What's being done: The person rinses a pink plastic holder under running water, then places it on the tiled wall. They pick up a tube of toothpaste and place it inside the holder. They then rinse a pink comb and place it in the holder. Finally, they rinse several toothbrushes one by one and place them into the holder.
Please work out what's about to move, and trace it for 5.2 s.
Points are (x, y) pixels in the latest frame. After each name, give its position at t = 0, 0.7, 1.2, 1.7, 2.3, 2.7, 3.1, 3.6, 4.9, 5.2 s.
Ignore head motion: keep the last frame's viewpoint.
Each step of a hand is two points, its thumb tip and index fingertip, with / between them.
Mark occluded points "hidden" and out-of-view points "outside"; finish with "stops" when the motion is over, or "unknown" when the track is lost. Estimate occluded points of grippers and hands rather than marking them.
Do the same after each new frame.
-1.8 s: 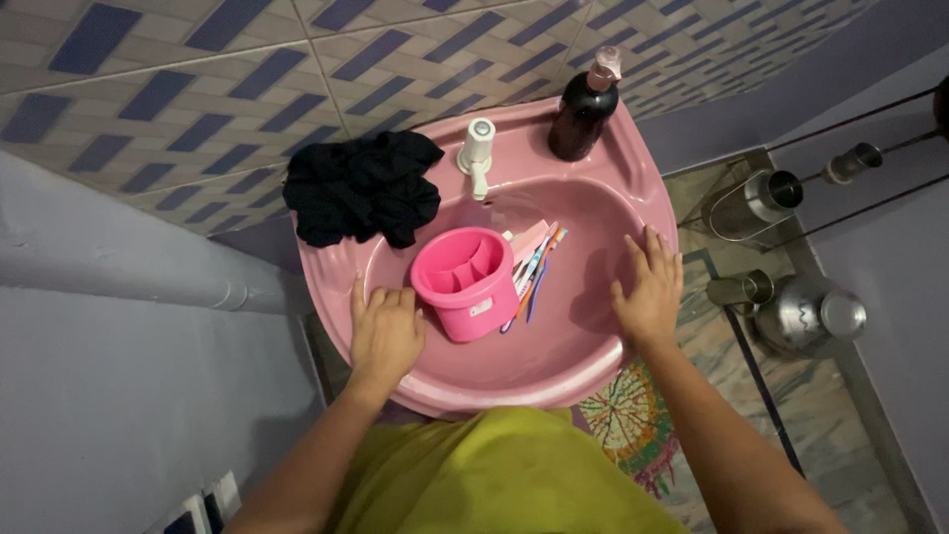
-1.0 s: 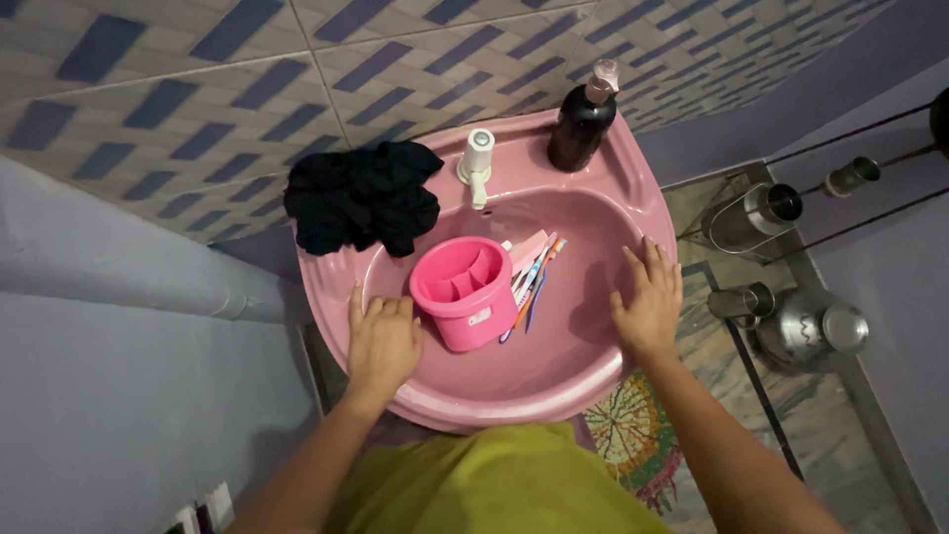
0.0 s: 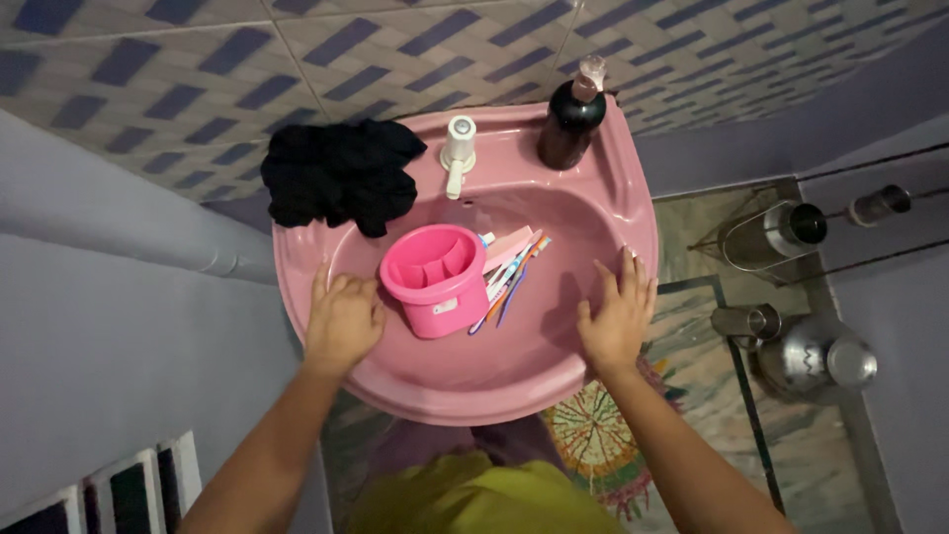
pink plastic toothbrush holder: (436, 280) (436, 280) (436, 280) (436, 280) (436, 280) (436, 280) (431, 274) (446, 303) (435, 291) (437, 296)
left hand: (379, 303)/(375, 288) (366, 284)/(366, 269) (441, 144)/(440, 112) (466, 123)/(457, 85) (457, 111)/(442, 100) (443, 147)/(432, 134) (471, 288)/(441, 238) (427, 247)/(421, 253) (416, 248)/(434, 248) (403, 269)/(422, 268)
right hand: (582, 304)/(599, 262) (577, 297)/(593, 256) (529, 256)/(536, 225) (485, 162)/(456, 163) (488, 177)/(471, 175) (485, 184)/(462, 178) (483, 198)/(464, 192) (452, 254)/(437, 241) (442, 258)/(441, 260) (469, 208)/(447, 216)

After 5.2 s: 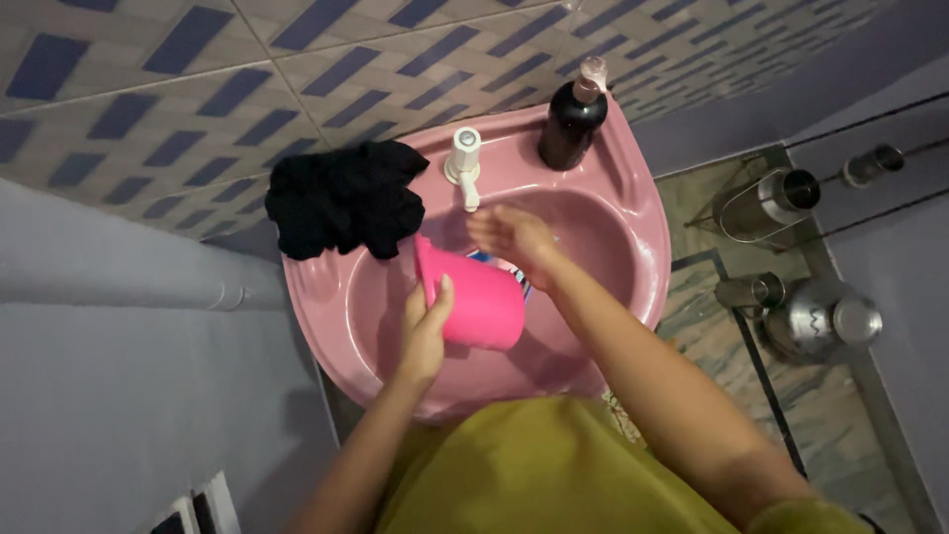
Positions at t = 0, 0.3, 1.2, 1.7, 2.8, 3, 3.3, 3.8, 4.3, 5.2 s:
pink plastic toothbrush holder: (472, 300) (456, 302) (452, 313) (481, 311) (480, 315) (472, 301) (444, 298) (444, 299) (443, 320) (466, 321)
left hand: (445, 279)/(461, 276) (419, 292)/(444, 295) (423, 281)/(434, 299) (450, 285)/(473, 278) (445, 275)/(462, 283) (432, 279)/(453, 297) (387, 283)/(418, 282) (377, 281)/(415, 293) (385, 289)/(400, 283) (416, 277)/(464, 283)
right hand: (499, 210)/(476, 220) (498, 198)/(477, 203) (498, 218)/(483, 219) (487, 271)/(475, 260) (487, 254)/(491, 263) (497, 215)/(479, 222) (500, 196)/(476, 197) (495, 204)/(479, 206) (502, 222)/(486, 221) (448, 285)/(457, 274)

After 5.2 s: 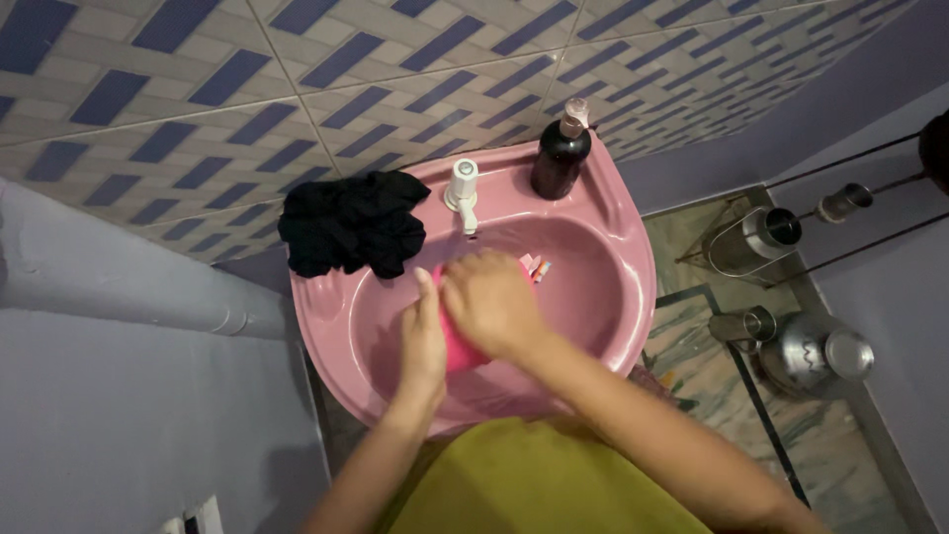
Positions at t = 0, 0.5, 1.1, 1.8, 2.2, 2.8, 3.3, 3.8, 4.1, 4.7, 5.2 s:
pink plastic toothbrush holder: (463, 326) (475, 311) (470, 302) (419, 314) (419, 317) (431, 313) (460, 302) (486, 296) (538, 305) (566, 294) (555, 298)
left hand: (417, 281)/(461, 289) (451, 293)/(473, 317) (468, 337)/(451, 325) (425, 333)/(407, 362) (431, 334)/(413, 362) (437, 309)/(416, 325) (493, 343)/(450, 345) (512, 347)/(476, 315) (453, 250)/(462, 253) (450, 230)/(455, 238) (464, 249)/(479, 254)
right hand: (447, 288)/(455, 280) (465, 269)/(469, 271) (496, 263)/(483, 275) (493, 227)/(475, 229) (489, 234)/(476, 234) (466, 294)/(449, 285) (494, 253)/(478, 264) (548, 284)/(502, 288) (596, 288)/(565, 286) (616, 288)/(568, 277) (616, 291)/(566, 284)

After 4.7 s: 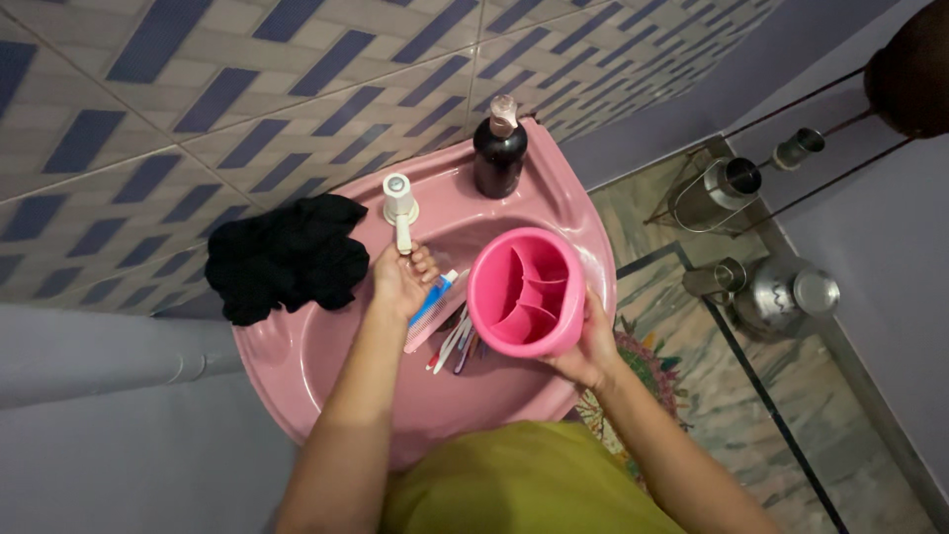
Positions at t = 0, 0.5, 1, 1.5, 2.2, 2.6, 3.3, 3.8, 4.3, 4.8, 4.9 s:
pink plastic toothbrush holder: (528, 294) (519, 298) (510, 327) (506, 321) (505, 304) (514, 321) (514, 294) (501, 299) (505, 307) (501, 325) (506, 330)
left hand: (405, 241)/(411, 249) (419, 262)/(435, 265) (490, 380)/(483, 327) (468, 341)/(475, 345) (408, 250)/(435, 244) (511, 261)/(525, 249) (424, 312)/(424, 288) (405, 236)/(416, 239) (449, 254)/(470, 254) (546, 301)/(542, 267) (513, 263)/(505, 256)
right hand: (578, 281)/(528, 275) (579, 282)/(529, 281) (560, 288)/(518, 297) (565, 292)/(531, 292) (562, 284)/(528, 285) (560, 287)/(526, 293) (576, 280)/(533, 281) (553, 282)/(526, 288) (549, 284)/(521, 291) (551, 288)/(513, 297) (552, 293)/(513, 298)

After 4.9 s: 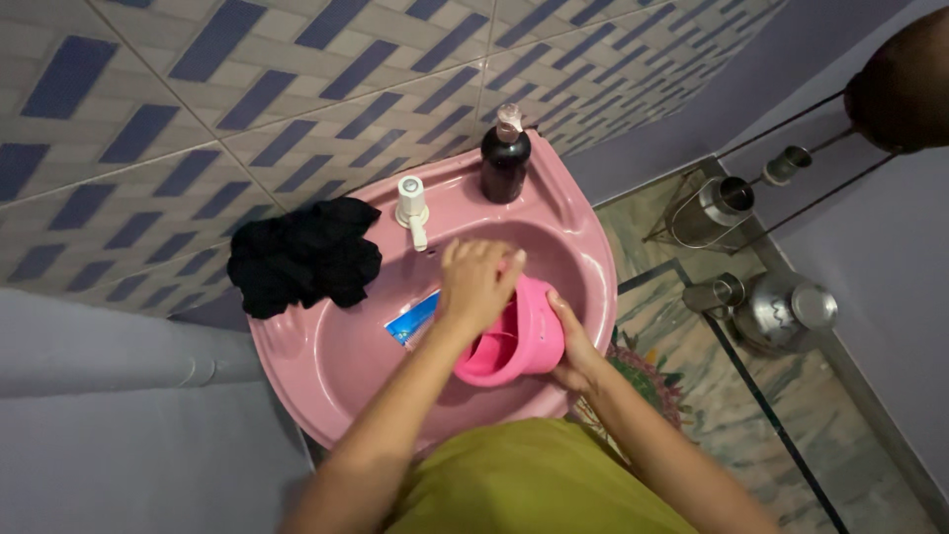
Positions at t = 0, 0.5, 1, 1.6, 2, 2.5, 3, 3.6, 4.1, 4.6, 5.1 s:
pink plastic toothbrush holder: (509, 329) (550, 313) (564, 316) (498, 316) (498, 318) (484, 313) (476, 313) (497, 261) (519, 275) (522, 257) (526, 239)
white plastic tap knob: (411, 191) (411, 191) (411, 191) (411, 191) (411, 191) (411, 191) (411, 191) (411, 191) (402, 191) (393, 203) (392, 193)
left hand: (515, 262)/(507, 257) (522, 355)/(525, 307) (396, 276)/(415, 271) (405, 250)/(416, 252) (416, 258)/(427, 256) (424, 262)/(441, 262) (410, 247)/(424, 246) (420, 214)/(424, 207) (420, 190)/(387, 188) (405, 216)/(397, 200) (400, 214)/(401, 184)
right hand: (553, 292)/(515, 299) (579, 288)/(533, 283) (570, 256)/(529, 258) (556, 274)/(527, 264) (493, 325)/(517, 264) (486, 326)/(505, 262) (494, 360)/(497, 294) (510, 282)/(540, 200) (568, 246)/(559, 226) (580, 231)/(560, 212) (570, 224)/(566, 197)

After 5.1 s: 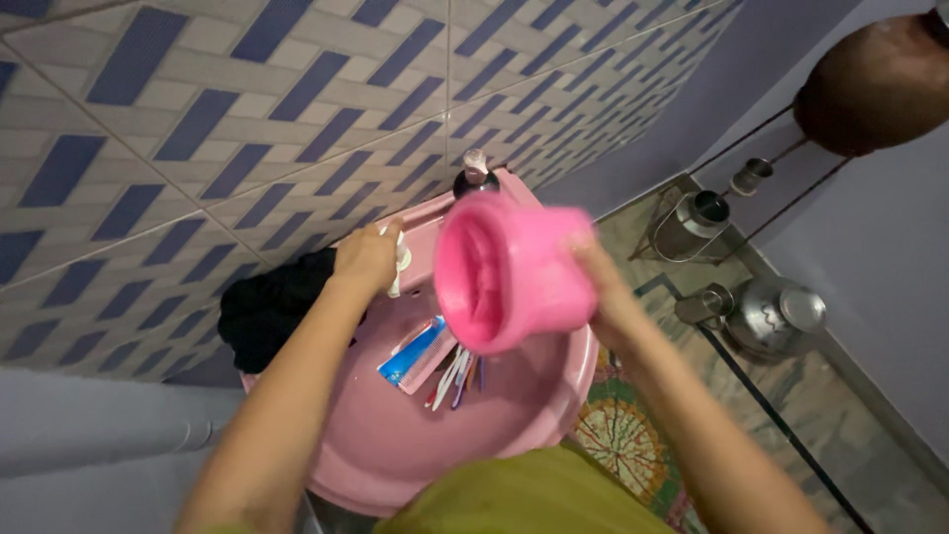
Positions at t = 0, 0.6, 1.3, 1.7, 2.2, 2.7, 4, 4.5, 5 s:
pink plastic toothbrush holder: (515, 273) (515, 258) (732, 99) outside hidden hidden hidden hidden hidden
left hand: (398, 256)/(397, 228) (424, 220)/(417, 185) (655, 208)/(627, 160) outside unknown
right hand: (552, 257)/(550, 229) (512, 261)/(549, 207) (709, 209)/(877, 56) (863, 55)/outside unknown

